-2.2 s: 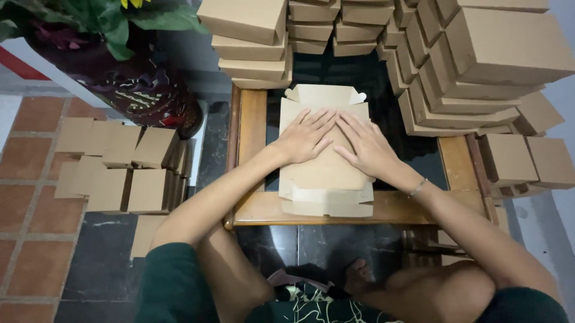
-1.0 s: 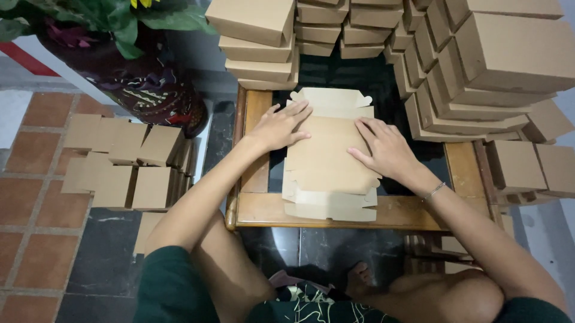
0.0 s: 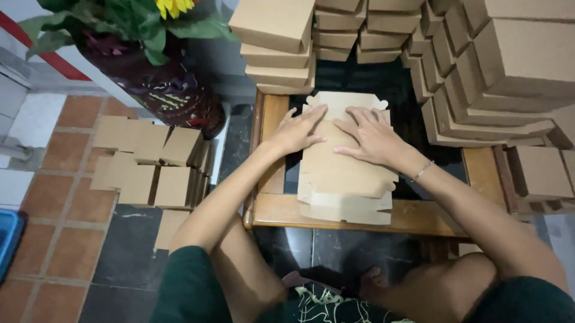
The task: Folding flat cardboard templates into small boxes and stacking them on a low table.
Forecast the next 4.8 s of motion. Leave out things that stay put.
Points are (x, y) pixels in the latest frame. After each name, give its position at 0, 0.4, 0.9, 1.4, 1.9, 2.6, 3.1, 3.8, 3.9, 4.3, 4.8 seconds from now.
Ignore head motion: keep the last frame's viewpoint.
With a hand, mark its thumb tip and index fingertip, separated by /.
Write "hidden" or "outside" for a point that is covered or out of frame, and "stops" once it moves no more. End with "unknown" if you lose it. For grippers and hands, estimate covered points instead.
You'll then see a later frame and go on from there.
flat brown cardboard box template: (348, 158) (348, 159) (348, 160) (348, 161) (348, 161) (348, 161) (347, 161) (347, 160) (346, 156) (382, 120) (367, 133)
left hand: (326, 140)/(327, 107) (325, 140)/(327, 109) (329, 141)/(335, 118) (328, 139)/(334, 121) (326, 141)/(329, 119) (325, 142)/(329, 117) (332, 144)/(330, 122) (333, 134)/(332, 121) (336, 123)/(333, 122) (331, 104)/(336, 94) (333, 112)/(340, 93)
right hand: (334, 152)/(335, 124) (321, 151)/(322, 120) (339, 151)/(336, 124) (361, 149)/(362, 128) (357, 153)/(377, 134) (324, 155)/(327, 125) (364, 151)/(368, 129) (368, 140)/(382, 125) (386, 123)/(383, 113) (420, 112)/(404, 108) (387, 124)/(390, 125)

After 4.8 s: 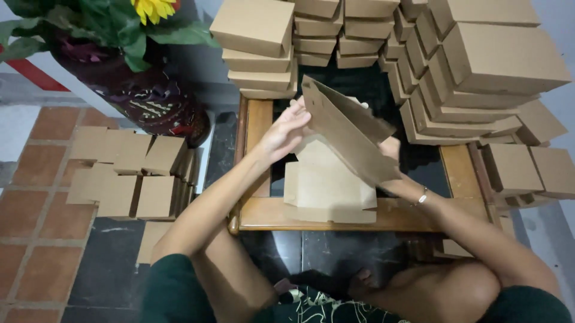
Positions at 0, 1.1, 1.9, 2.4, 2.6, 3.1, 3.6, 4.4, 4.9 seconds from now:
flat brown cardboard box template: (349, 133) (336, 171) (333, 175) (332, 175) (328, 175) (329, 178) (330, 179) (333, 179) (328, 180)
left hand: (315, 113)/(321, 94) (299, 140)/(302, 122) (301, 129)/(303, 116) (299, 121)/(299, 125) (299, 118)/(301, 123) (309, 125)/(312, 124) (309, 127)/(310, 123) (319, 138)/(323, 134) (338, 169)/(338, 137)
right hand: (367, 123)/(371, 124) (351, 125)/(353, 108) (351, 121)/(345, 113) (353, 121)/(346, 114) (353, 123)/(346, 118) (358, 124)/(346, 122) (357, 130)/(348, 128) (351, 126)/(349, 121) (348, 126)/(350, 118)

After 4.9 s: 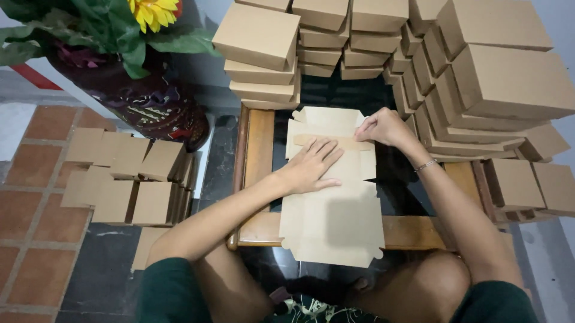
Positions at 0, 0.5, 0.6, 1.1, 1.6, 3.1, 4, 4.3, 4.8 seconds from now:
flat brown cardboard box template: (332, 195) (331, 196) (331, 195) (332, 195) (333, 193) (329, 192) (332, 181) (357, 174) (385, 193)
left hand: (342, 186)/(342, 152) (341, 185)/(349, 157) (341, 186)/(349, 158) (341, 184)/(347, 158) (341, 183)/(344, 159) (312, 146)/(311, 134) (283, 121)/(291, 121) (289, 132)/(294, 129) (307, 177)/(305, 179)
right hand: (352, 140)/(354, 131) (347, 135)/(344, 134) (341, 136)/(341, 133) (319, 131)/(317, 130) (311, 130)/(311, 126) (363, 141)/(370, 141) (363, 190)/(362, 189) (380, 172)/(385, 148) (395, 160)/(393, 139)

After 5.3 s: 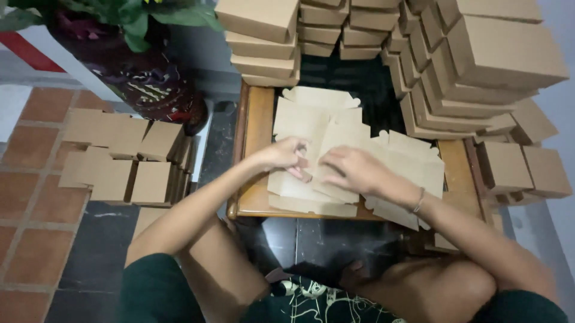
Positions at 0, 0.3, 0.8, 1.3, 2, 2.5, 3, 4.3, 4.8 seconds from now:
left hand: (312, 165)/(313, 153) (304, 177)/(296, 164) (295, 192)/(297, 175) (305, 179)/(302, 176) (303, 172)/(299, 171) (304, 171)/(298, 163) (303, 171)/(297, 161) (305, 169)/(298, 157) (306, 167)/(300, 150)
right hand: (319, 180)/(321, 166) (310, 191)/(312, 172) (311, 188)/(311, 174) (315, 188)/(312, 183) (320, 186)/(311, 181) (324, 183)/(307, 180) (318, 184)/(306, 180) (327, 183)/(307, 183) (333, 187)/(318, 185)

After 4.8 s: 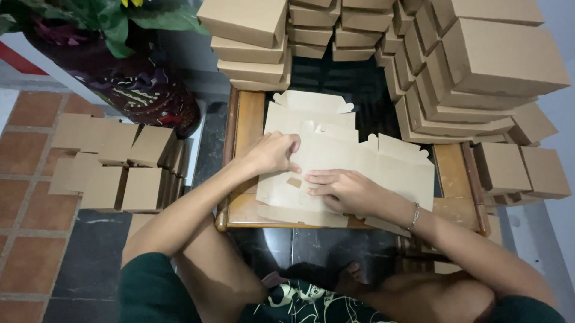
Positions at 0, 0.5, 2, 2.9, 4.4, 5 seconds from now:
flat brown cardboard box template: (361, 173) (362, 174) (352, 170) (339, 165) stops
left hand: (299, 174)/(293, 157) (310, 148)/(303, 127) (308, 151)/(303, 140) (303, 163)/(302, 141) (294, 179)/(292, 175) (289, 177)/(280, 166)
right hand: (326, 196)/(311, 194) (318, 210)/(309, 193) (316, 206)/(308, 182) (312, 204)/(308, 183) (320, 183)/(329, 185) (319, 186)/(326, 181)

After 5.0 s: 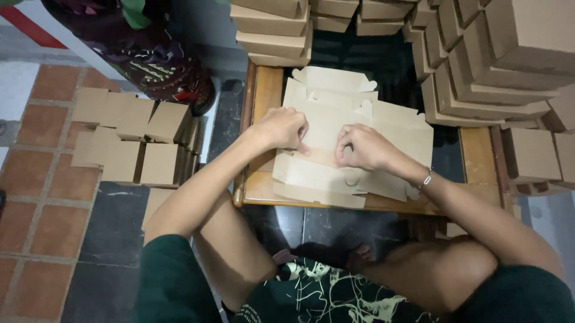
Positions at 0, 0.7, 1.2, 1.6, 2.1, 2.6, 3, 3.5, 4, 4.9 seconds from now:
flat brown cardboard box template: (358, 145) (355, 145) (355, 145) (355, 146) (355, 146) (356, 147) (355, 144) (354, 144) (334, 134) (335, 132)
left hand: (307, 155)/(298, 143) (308, 146)/(300, 140) (306, 144)/(301, 140) (308, 146)/(298, 141) (308, 145)/(299, 140) (318, 147)/(307, 140) (338, 171)/(334, 157) (339, 166)/(329, 164) (314, 159)/(307, 156) (326, 164)/(324, 164)
right hand: (337, 166)/(344, 161) (309, 157)/(318, 154) (300, 156)/(319, 149) (312, 159)/(334, 151) (330, 165)/(351, 155) (337, 168)/(354, 160) (347, 161)/(357, 160) (358, 162)/(363, 163) (345, 164)/(347, 157) (338, 166)/(339, 155)

